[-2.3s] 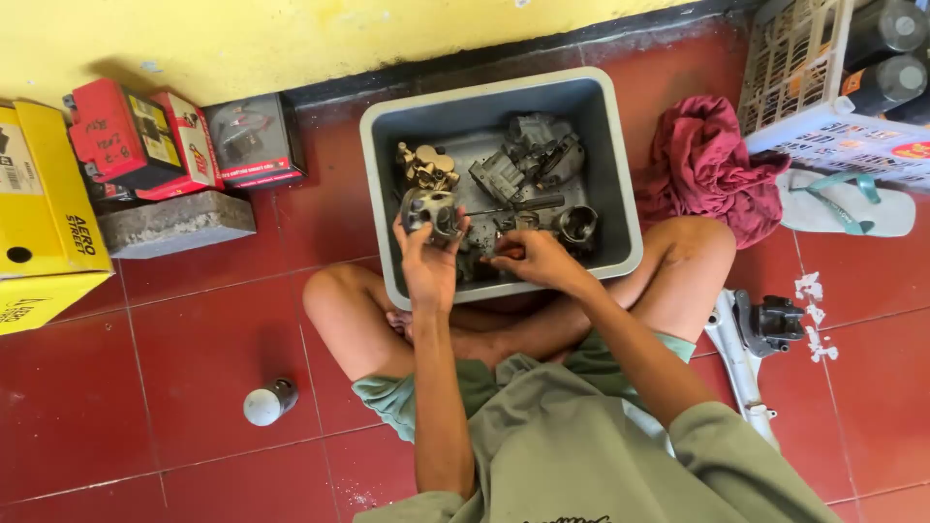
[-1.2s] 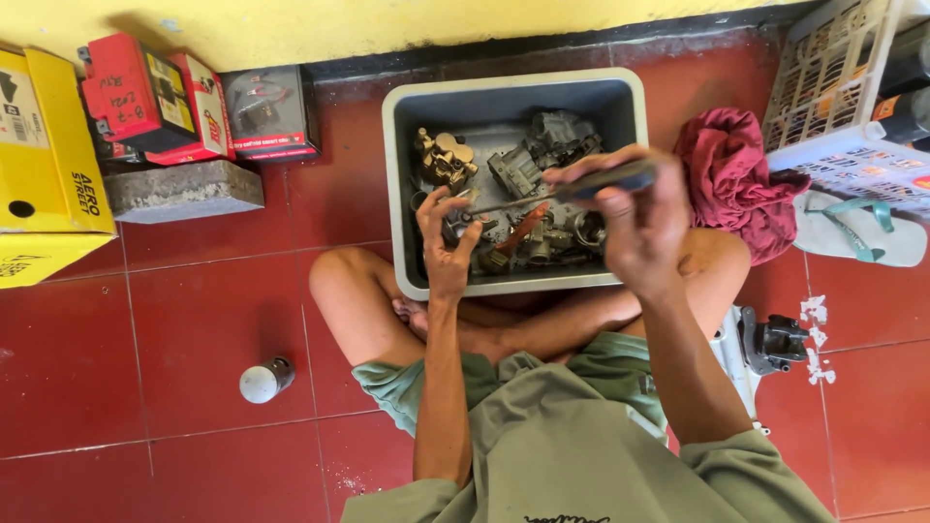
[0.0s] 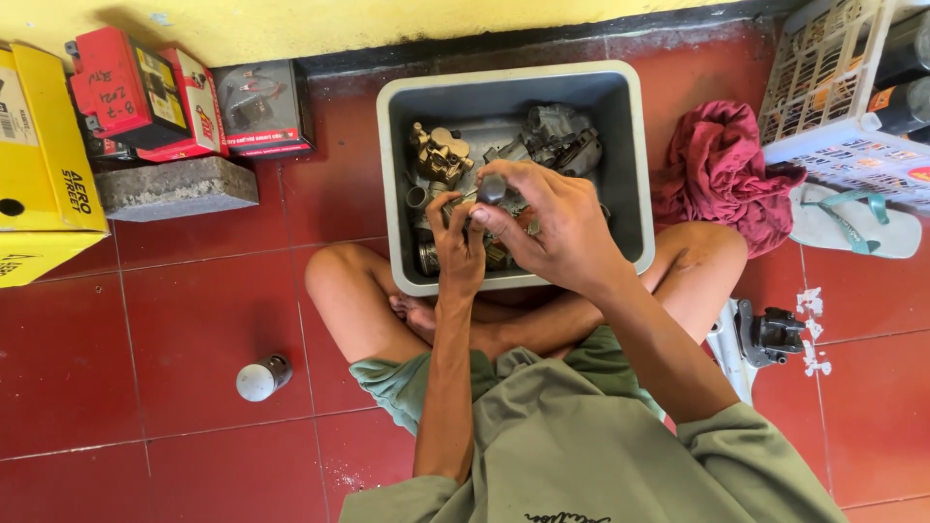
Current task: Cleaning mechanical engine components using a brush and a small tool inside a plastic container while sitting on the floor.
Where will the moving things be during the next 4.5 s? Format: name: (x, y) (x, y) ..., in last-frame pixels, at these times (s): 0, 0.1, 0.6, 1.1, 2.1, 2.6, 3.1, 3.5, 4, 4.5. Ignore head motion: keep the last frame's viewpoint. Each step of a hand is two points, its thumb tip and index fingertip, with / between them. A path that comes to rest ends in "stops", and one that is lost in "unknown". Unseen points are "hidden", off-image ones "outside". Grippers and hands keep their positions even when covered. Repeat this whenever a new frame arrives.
dark-crowned metal piston: (462, 225) (463, 225) (466, 227) (490, 239) (481, 237) (477, 240) (470, 242) (473, 242) (477, 243) (474, 217)
long screwdriver with dark blue handle: (485, 195) (478, 194) (480, 165) (520, 152) (538, 159) (507, 163) (487, 174) (489, 179) (509, 177) (530, 133)
light silver metal piston: (590, 224) (590, 224) (590, 224) (590, 224) (590, 224) (590, 224) (590, 224) (587, 225) (607, 154) outside
left hand: (481, 214)/(482, 211) (477, 214)/(481, 214) (493, 218)/(487, 212) (523, 236)/(498, 221) (518, 226)/(487, 224) (493, 213)/(489, 232) (487, 212)/(489, 230) (491, 217)/(490, 232) (495, 220)/(493, 238) (499, 202)/(494, 199)
right hand: (482, 206)/(484, 170) (479, 207)/(486, 176) (457, 187)/(487, 109) (508, 147)/(508, 111) (539, 145)/(542, 128) (491, 154)/(493, 138) (551, 141)/(555, 144) (589, 239)/(578, 208) (588, 180)/(600, 156) outside

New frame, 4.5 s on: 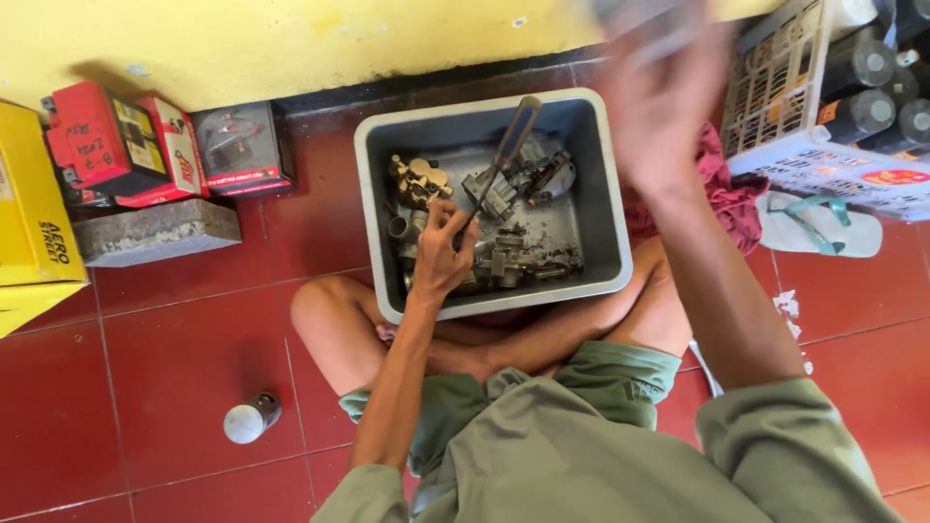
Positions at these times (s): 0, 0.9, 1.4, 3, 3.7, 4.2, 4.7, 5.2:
dark-crowned metal piston: (453, 240) (466, 241) (466, 242) (468, 247) (454, 255) (472, 252) (479, 246) (450, 241)
long screwdriver with dark blue handle: (501, 157) (494, 181) (502, 181) (502, 144) (409, 209) (450, 225) (655, 191) (686, 215)
light silver metal piston: (647, 17) (500, 91) (518, 81) (573, 141) (557, 234) (559, 235) stops
left hand: (476, 223)/(472, 220) (487, 230)/(481, 230) (489, 228)/(482, 219) (499, 229)/(490, 230) (466, 227)/(472, 234) (491, 243)/(496, 246) (527, 256)/(453, 207) (400, 217)/(436, 203)
right hand: (681, 29)/outside (521, 106)/(547, 48) (551, 82)/(546, 53) (586, 143)/(596, 95) (545, 239)/(559, 207) (502, 226)/(494, 159) (624, 189)/(630, 180) (659, 210)/(678, 192)

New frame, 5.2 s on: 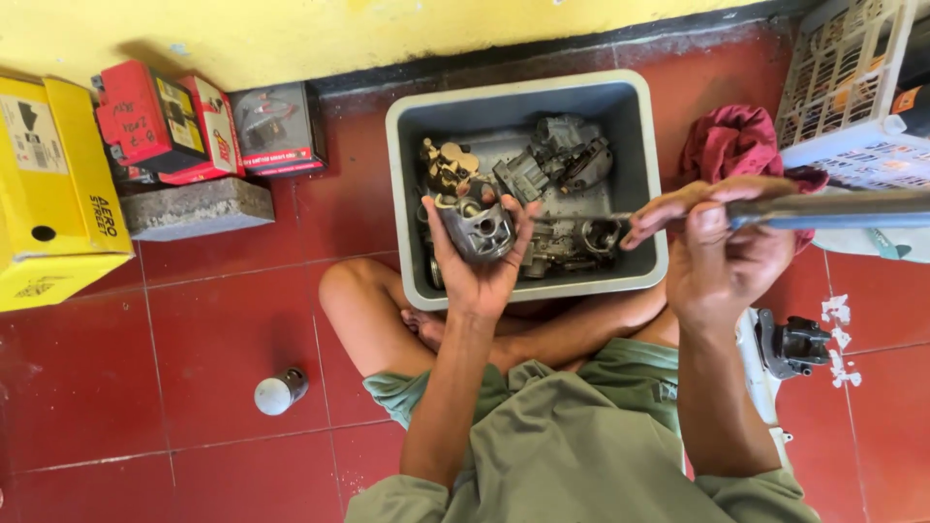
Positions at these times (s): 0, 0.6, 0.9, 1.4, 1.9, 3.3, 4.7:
dark-crowned metal piston: (478, 230) (487, 226) (493, 224) (498, 232) (495, 236) (511, 224) (530, 251)
long screwdriver with dark blue handle: (734, 215) (735, 237) (750, 236) (767, 253) (757, 265) (794, 254) (686, 216)
left hand: (428, 202)/(465, 190) (431, 195)/(489, 189) (432, 194)/(484, 183) (434, 203)/(466, 171) (437, 210)/(462, 175) (550, 232)/(471, 183) (570, 243)/(558, 222)
right hand: (704, 208)/(728, 190) (710, 232)/(730, 212) (726, 230)/(748, 203) (751, 251)/(782, 218) (740, 260)/(763, 235) (841, 289)/(853, 230) (650, 257)/(628, 207)

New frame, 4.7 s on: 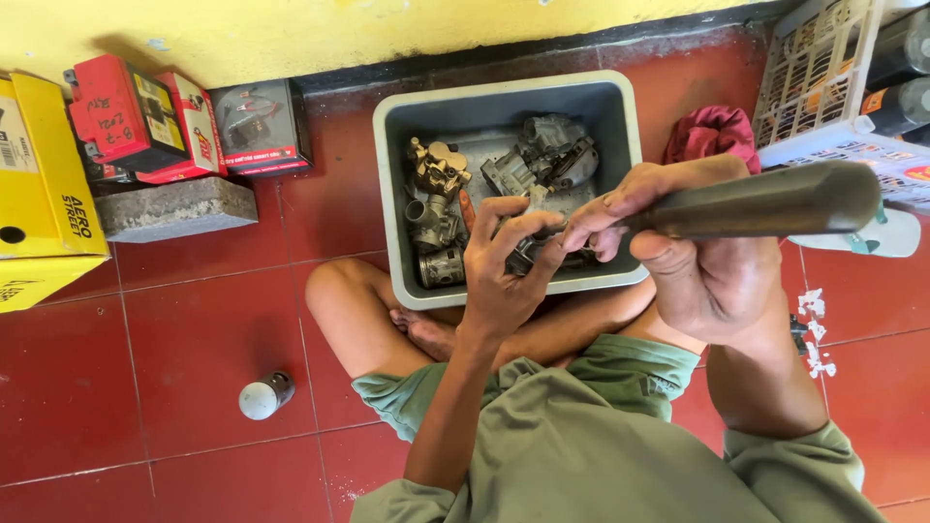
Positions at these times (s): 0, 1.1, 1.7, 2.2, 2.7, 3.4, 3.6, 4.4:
dark-crowned metal piston: (523, 250) (507, 243) (470, 227) (475, 228) (462, 224) (533, 237) (528, 240) (529, 247)
long screwdriver with dark blue handle: (683, 212) (550, 157) (479, 125) (506, 134) (495, 112) (565, 161) (583, 168) (561, 150)
light silver metal piston: (593, 232) (593, 232) (585, 226) (625, 169) (737, 11) (597, 107) (615, 99) (603, 113)
left hand: (563, 241)/(551, 220) (531, 223)/(531, 218) (482, 205)/(491, 211) (487, 211)/(489, 201) (475, 207)/(479, 197) (569, 258)/(540, 205) (559, 245)/(545, 217) (558, 265)/(538, 222)
right hand: (648, 252)/(625, 204) (569, 182)/(535, 118) (573, 247)/(584, 215) (563, 72)/(584, 19) (725, 21)/outside (627, 111)/(568, 100) (661, 105)/(572, 119) (630, 120)/(564, 126)

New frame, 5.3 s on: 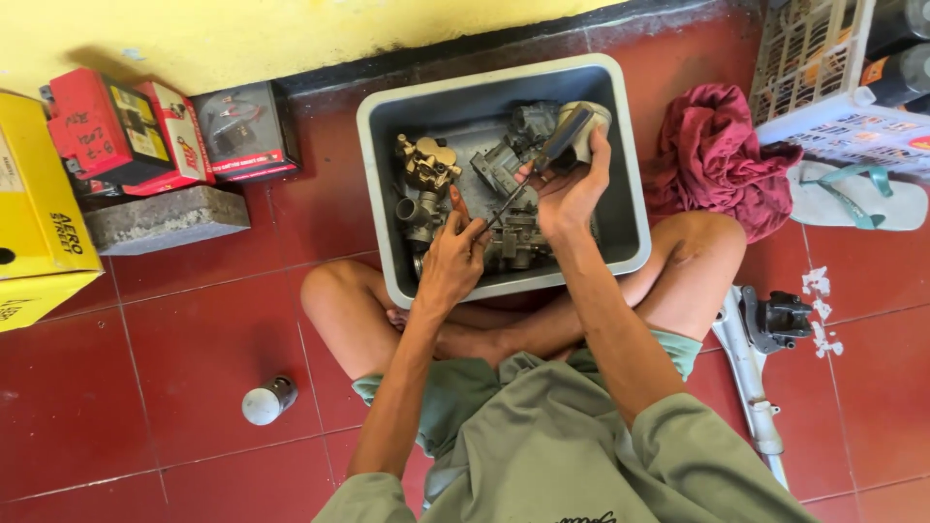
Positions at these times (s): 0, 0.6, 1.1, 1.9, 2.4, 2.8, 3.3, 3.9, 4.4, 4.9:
dark-crowned metal piston: (465, 250) (462, 246) (471, 247) (483, 258) (485, 252) (478, 245) (483, 254) (479, 254) (480, 254) (473, 247)
long screwdriver with dark blue handle: (543, 163) (545, 170) (542, 166) (521, 149) (532, 157) (549, 173) (544, 171) (525, 164) (527, 156) (532, 164)
light silver metal piston: (583, 131) (580, 134) (572, 134) (565, 116) (583, 114) (595, 123) (570, 102) (615, 65) (627, 53) (610, 44)
left hand: (490, 232)/(480, 239) (489, 228)/(482, 231) (496, 241)/(484, 236) (486, 236)/(487, 238) (501, 250)/(492, 228) (494, 256)/(487, 227) (493, 237)/(492, 225) (485, 235)/(486, 228) (485, 236)/(487, 231) (498, 249)/(483, 225)
right hand: (609, 120)/(559, 138) (619, 135)/(557, 140) (605, 133)/(552, 142) (585, 104)/(556, 120) (607, 117)/(564, 120) (628, 127)/(575, 127) (610, 96)/(548, 105) (613, 76)/(627, 37) (633, 73)/(612, 40) (636, 49)/(581, 69)

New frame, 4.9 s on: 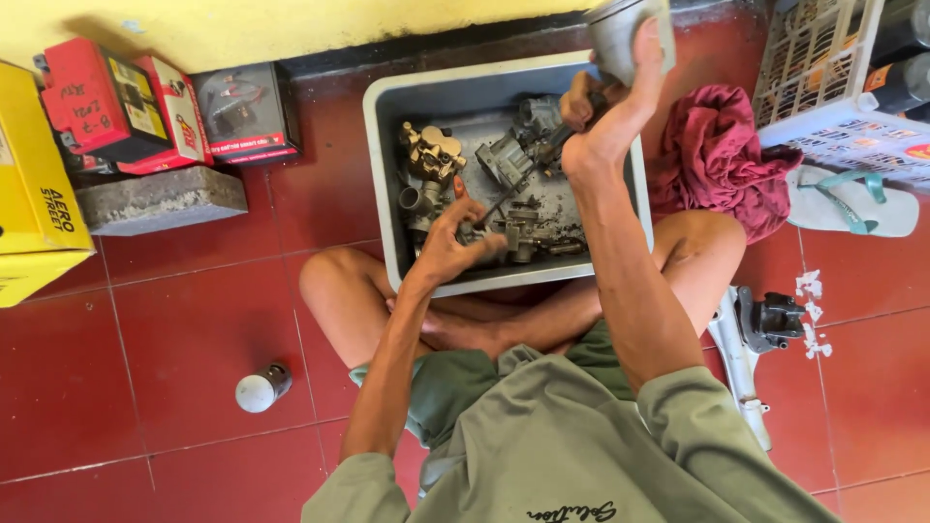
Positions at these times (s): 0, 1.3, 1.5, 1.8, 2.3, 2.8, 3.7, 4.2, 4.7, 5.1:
dark-crowned metal piston: (477, 240) (483, 256) (485, 254) (486, 250) (475, 247) (484, 245) (462, 247) (483, 251) (471, 225) (473, 221)
long screwdriver with dark blue handle: (543, 157) (554, 162) (554, 160) (552, 152) (510, 115) (561, 151) stops
light silver metal piston: (629, 36) (618, 52) (651, 54) (691, 25) (743, 20) (589, 177) (591, 211) stops
left hand: (502, 243)/(488, 218) (488, 240)/(493, 230) (489, 240)/(493, 229) (488, 236)/(491, 229) (473, 225)/(472, 219) (487, 222)/(487, 217) (457, 265)/(434, 220) (458, 265)/(444, 228) (452, 207)/(472, 196) (440, 201)/(463, 194)
right hand: (656, 43)/(597, 61) (626, 56)/(626, 51) (649, 59)/(656, 44) (696, 30)/outside (743, 28)/outside (570, 191)/(606, 168) (530, 248)/(517, 212) (514, 272)/(503, 236) (502, 240)/(506, 218) (501, 230)/(504, 220)

